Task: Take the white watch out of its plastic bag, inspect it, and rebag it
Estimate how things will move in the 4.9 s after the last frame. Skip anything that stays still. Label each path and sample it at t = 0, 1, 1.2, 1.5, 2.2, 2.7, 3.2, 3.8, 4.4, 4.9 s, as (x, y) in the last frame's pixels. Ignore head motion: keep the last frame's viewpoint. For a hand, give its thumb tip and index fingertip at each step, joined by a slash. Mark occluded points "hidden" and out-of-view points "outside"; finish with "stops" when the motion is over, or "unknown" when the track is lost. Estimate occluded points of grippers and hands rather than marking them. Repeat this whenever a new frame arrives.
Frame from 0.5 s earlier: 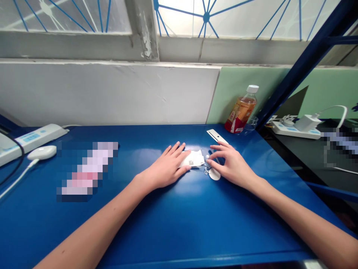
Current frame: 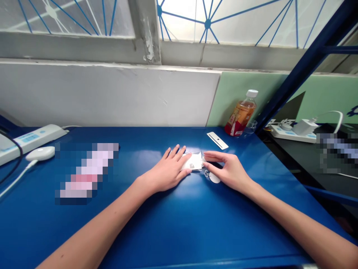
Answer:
right hand: (205, 163)/(201, 156) (207, 170)/(199, 165) (206, 171)/(198, 164) (209, 161)/(206, 159) (204, 170)/(194, 157) (195, 183)/(193, 158) (208, 162)/(197, 157) (208, 155)/(202, 156) (206, 162)/(201, 154) (202, 172)/(198, 155)

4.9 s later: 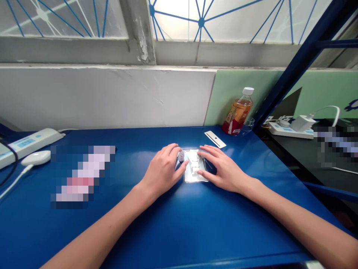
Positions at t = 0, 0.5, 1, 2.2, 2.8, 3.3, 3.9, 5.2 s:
left hand: (185, 161)/(183, 153) (186, 164)/(185, 160) (192, 180)/(182, 155) (188, 180)/(184, 155) (187, 179)/(182, 151) (188, 179)/(184, 150) unknown
right hand: (199, 171)/(195, 154) (199, 174)/(197, 152) (198, 184)/(195, 153) stops

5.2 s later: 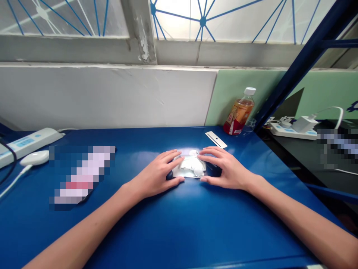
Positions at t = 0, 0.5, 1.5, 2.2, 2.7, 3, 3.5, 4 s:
white wristwatch: (191, 166) (192, 159) hidden hidden hidden hidden hidden hidden
clear plastic bag with white card and round tag: (189, 166) (192, 161) (189, 173) (189, 174) (188, 173) (191, 171) (190, 166) (191, 166)
left hand: (182, 179)/(186, 160) (183, 165)/(186, 160) (185, 186)/(182, 163) (185, 186)/(182, 165) (183, 183)/(181, 162) (192, 184)/(190, 160) (188, 177)/(187, 159) (187, 177)/(187, 157)
right hand: (202, 181)/(196, 159) (206, 163)/(200, 159) (201, 182)/(195, 164) (205, 168)/(196, 170) (209, 168)/(206, 170) (207, 172)/(198, 166) (202, 171)/(198, 165) (204, 174)/(198, 161)

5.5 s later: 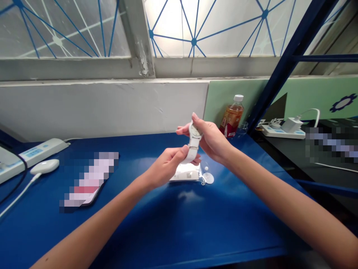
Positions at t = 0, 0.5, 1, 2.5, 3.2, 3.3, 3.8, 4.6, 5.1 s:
white wristwatch: (195, 137) (187, 144) (188, 146) (190, 143) stops
left hand: (189, 146)/(199, 159) (195, 155)/(202, 163) (196, 161)/(205, 167) (196, 160)/(209, 167) (195, 162)/(208, 168) (195, 162)/(208, 168) (199, 161)/(205, 164) (199, 162)/(212, 168) (199, 163)/(211, 167)
right hand: (192, 115)/(183, 132) (185, 133)/(172, 135) (186, 132)/(171, 136) (190, 127)/(172, 133) (194, 125)/(170, 137) (191, 130)/(170, 137) (187, 130)/(185, 132) (187, 128)/(170, 135) (195, 120)/(169, 137)

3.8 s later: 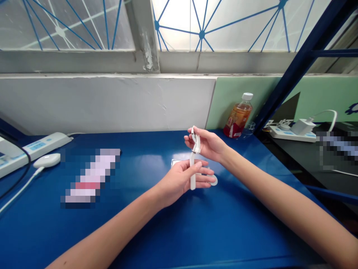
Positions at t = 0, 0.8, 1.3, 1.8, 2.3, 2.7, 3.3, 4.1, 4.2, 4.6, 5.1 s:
white wristwatch: (196, 146) (195, 144) (196, 144) (195, 144) (210, 128) (196, 152) (202, 158) (201, 158) (200, 158) (201, 158) (187, 146)
left hand: (203, 161)/(209, 165) (204, 163)/(217, 170) (203, 164)/(216, 169) (202, 165)/(216, 170) (185, 150)/(211, 166) (207, 162)/(213, 169) (211, 168)/(224, 188) (207, 163)/(221, 181) (206, 163)/(220, 181) (207, 163)/(219, 182) (193, 157)/(194, 155)
right hand: (192, 128)/(189, 131) (192, 127)/(173, 133) (200, 118)/(173, 136) (196, 125)/(173, 138) (214, 107)/(211, 117) (198, 140)/(193, 147) (211, 128)/(186, 136) (212, 126)/(185, 136) (216, 124)/(185, 136) (214, 126)/(185, 138) (216, 145)/(206, 139)

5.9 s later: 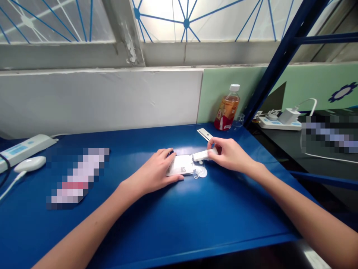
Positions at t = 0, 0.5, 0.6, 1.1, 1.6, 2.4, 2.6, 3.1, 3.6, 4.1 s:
white wristwatch: (205, 155) (201, 160) (199, 161) (197, 161) (195, 162) hidden hidden hidden hidden hidden
left hand: (183, 178)/(179, 156) (185, 175)/(182, 158) (185, 176)/(183, 158) (184, 177)/(181, 156) (185, 176)/(181, 157) (186, 171)/(181, 153) (186, 170)/(180, 154) (186, 171)/(181, 154) (186, 171)/(181, 154) (189, 175)/(182, 154)
right hand: (211, 153)/(210, 153) (204, 159)/(204, 159) (202, 160)/(202, 159) (202, 162)/(201, 161) (209, 161)/(199, 159) (198, 169)/(192, 150) (207, 157)/(201, 149) (202, 164)/(191, 152) (199, 186)/(188, 160) (193, 189)/(187, 161)

